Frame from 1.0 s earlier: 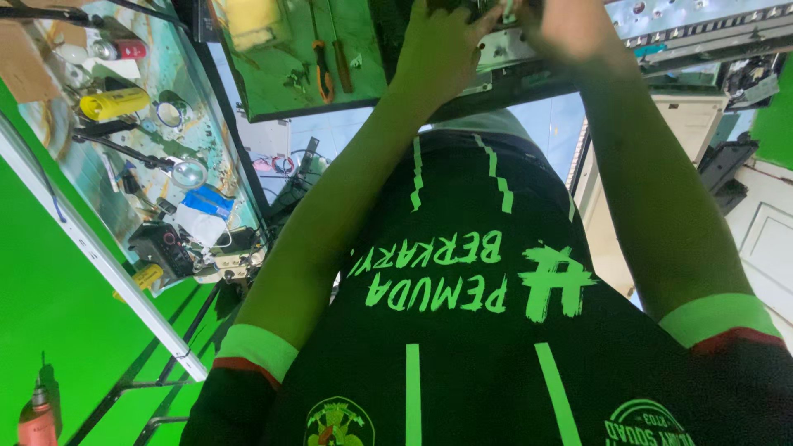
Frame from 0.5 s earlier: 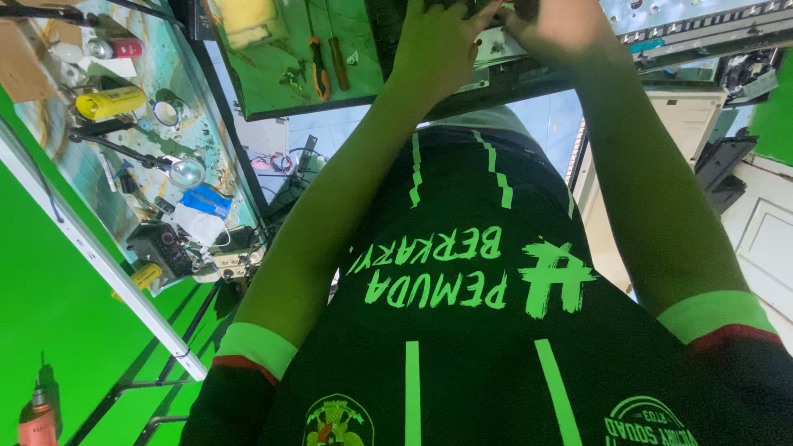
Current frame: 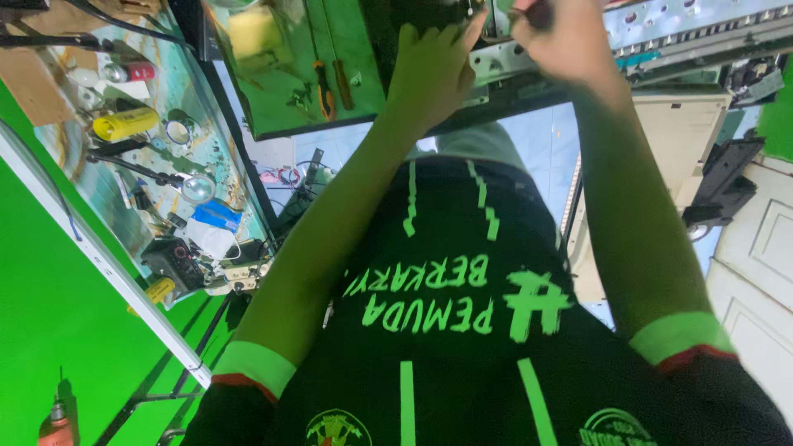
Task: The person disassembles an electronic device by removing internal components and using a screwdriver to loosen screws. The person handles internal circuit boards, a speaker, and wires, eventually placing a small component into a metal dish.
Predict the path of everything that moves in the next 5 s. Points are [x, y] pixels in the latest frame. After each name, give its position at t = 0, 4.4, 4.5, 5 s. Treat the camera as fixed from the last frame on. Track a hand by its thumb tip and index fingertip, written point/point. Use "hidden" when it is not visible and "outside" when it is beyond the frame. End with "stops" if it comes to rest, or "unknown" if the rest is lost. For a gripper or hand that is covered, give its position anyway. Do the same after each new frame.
left hand: [470, 59]/[488, 2] [478, 62]/[482, 14] stops

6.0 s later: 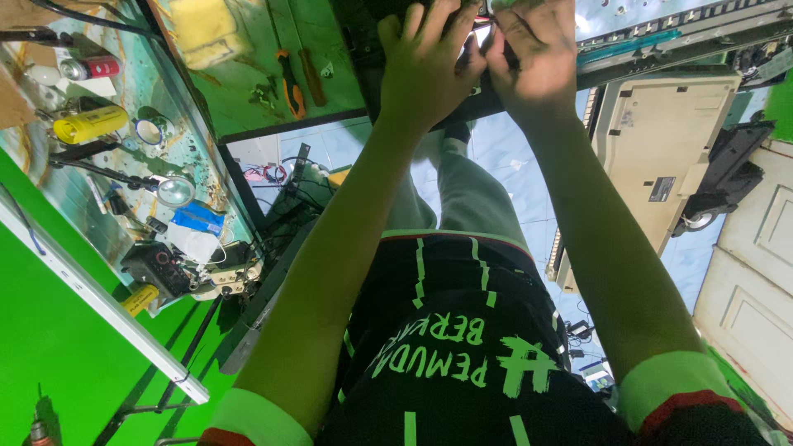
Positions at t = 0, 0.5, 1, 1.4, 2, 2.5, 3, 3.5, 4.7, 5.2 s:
screwdriver with translucent orange handle: hidden hidden hidden hidden hidden hidden hidden [673, 34] [616, 63] [615, 25]
left hand: [472, 49]/outside [473, 48]/outside [474, 46]/outside [473, 45]/outside [473, 43]/outside [464, 44]/[453, 38] [451, 60]/[442, 47] [459, 54]/[447, 20] [478, 25]/[458, 8] [476, 20]/[455, 4]
right hand: [501, 38]/[500, 14] [504, 41]/[500, 15] [503, 39]/[502, 3] [503, 36]/[498, 11] [505, 35]/[502, 3] [515, 64]/[517, 45] [509, 56]/[510, 53] [594, 12]/[582, 5] [542, 41]/[540, 34] [542, 20]/[538, 18]

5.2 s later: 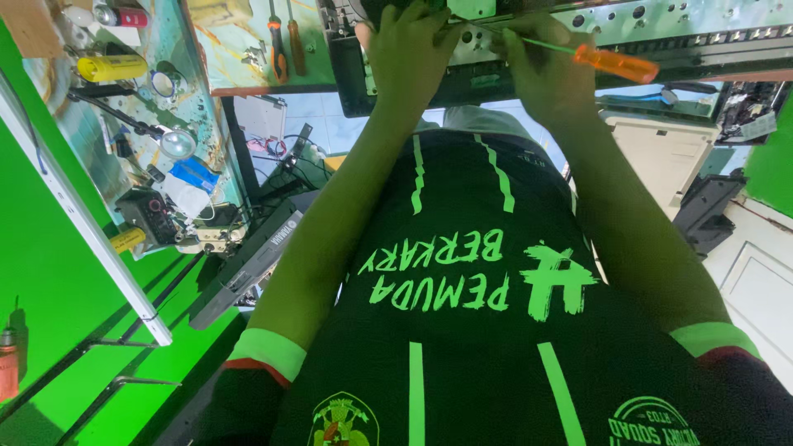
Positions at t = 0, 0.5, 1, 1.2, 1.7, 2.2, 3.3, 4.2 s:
screwdriver with translucent orange handle: [574, 52] [566, 37] outside outside outside outside [478, 8] [461, 29]
left hand: [461, 29]/[445, 12] [464, 27]/[450, 10] [466, 18]/[468, 4] [467, 12]/[468, 5] [453, 17]/outside [471, 17]/outside [467, 33]/[481, 9] [458, 31]/[473, 8]
right hand: [512, 37]/[511, 35] [502, 33]/[504, 34] [485, 14]/[490, 11] [484, 7]/outside outside [452, 9]/outside [469, 29]/outside [462, 47]/outside

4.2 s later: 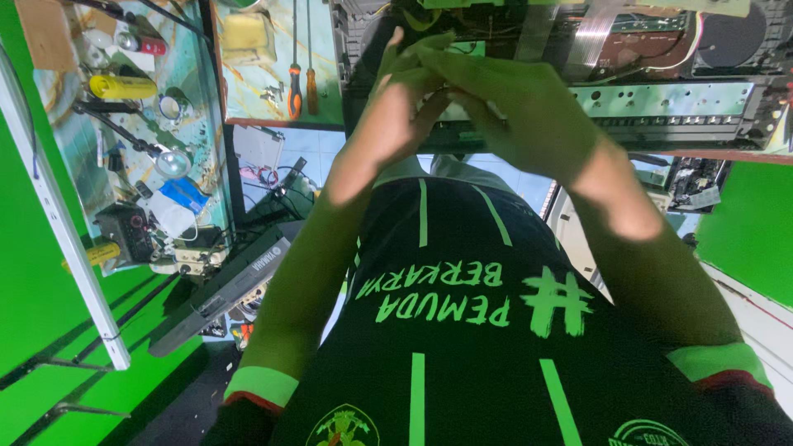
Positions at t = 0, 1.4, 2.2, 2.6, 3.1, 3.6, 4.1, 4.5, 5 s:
screwdriver with translucent orange handle: [454, 92] [459, 100] [461, 84] [462, 75] [449, 80] [459, 82] [454, 74] [457, 75] [449, 75]
left hand: [450, 93]/[464, 76] [462, 111]/[470, 91] [460, 98]/[468, 72] [459, 93]/[459, 64] [460, 90]/[465, 63] [453, 98]/[460, 73] [450, 89]/[456, 73] [453, 91]/[460, 69] [458, 92]/[458, 64]
right hand: [454, 106]/[439, 67] [460, 108]/[454, 83] [446, 86]/[445, 58] [454, 83]/[464, 66] [449, 82]/[447, 64] [450, 89]/[449, 70] [455, 78]/[444, 55] [448, 85]/[457, 62] [449, 82]/[451, 63]

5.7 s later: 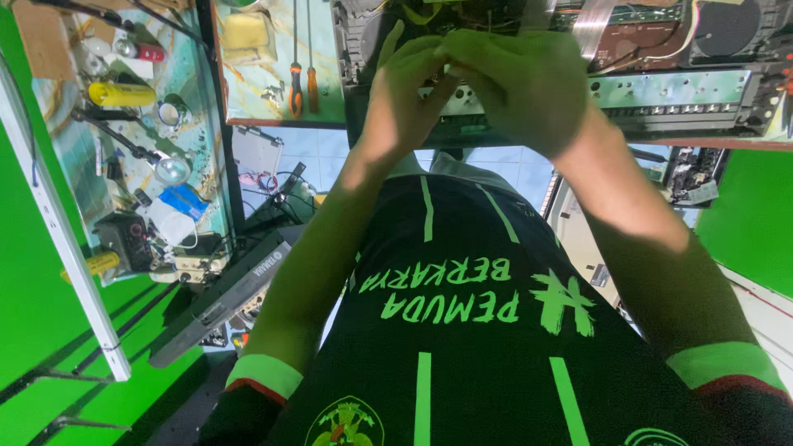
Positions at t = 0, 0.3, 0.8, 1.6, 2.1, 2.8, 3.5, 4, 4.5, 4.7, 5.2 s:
screwdriver with translucent orange handle: [446, 69] [375, 39] [363, 75] [377, 92] [397, 112] [425, 109] stops
left hand: [456, 76]/[459, 58] [391, 57]/[399, 54] [366, 70]/[383, 71] [373, 90]/[383, 84] [406, 122]/[400, 111] [433, 127]/[431, 119] [448, 138]/[444, 147] [373, 132]/[369, 130] [319, 79]/[309, 67] [331, 69]/[324, 57] [338, 80]/[335, 74]
right hand: [450, 66]/[444, 45] [497, 61]/[506, 18] [451, 108]/[465, 73] [455, 127]/[448, 110] [503, 118]/[496, 109] [498, 112]/[502, 108] [515, 114]/[514, 109] [431, 95]/[430, 87] [349, 63]/[351, 44] stops

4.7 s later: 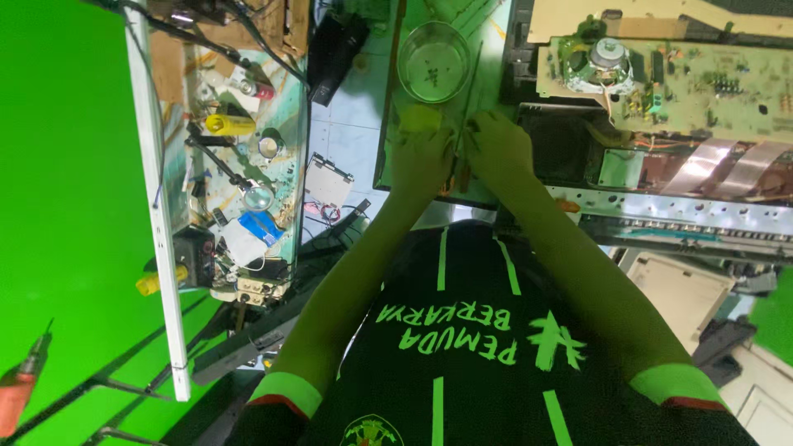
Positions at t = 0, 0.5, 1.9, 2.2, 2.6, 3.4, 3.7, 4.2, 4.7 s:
left hand: [453, 141]/[449, 129] [449, 147]/[447, 141] [534, 176]/[540, 176] [541, 185]/[551, 193] [555, 188]/[554, 173] [563, 186]/[569, 163] stops
right hand: [468, 137]/[472, 121] [460, 138]/[469, 118] [553, 190]/[559, 177] [572, 206]/[575, 192] [586, 183]/[588, 176] [580, 160]/[578, 156] [584, 162]/[579, 159] stops

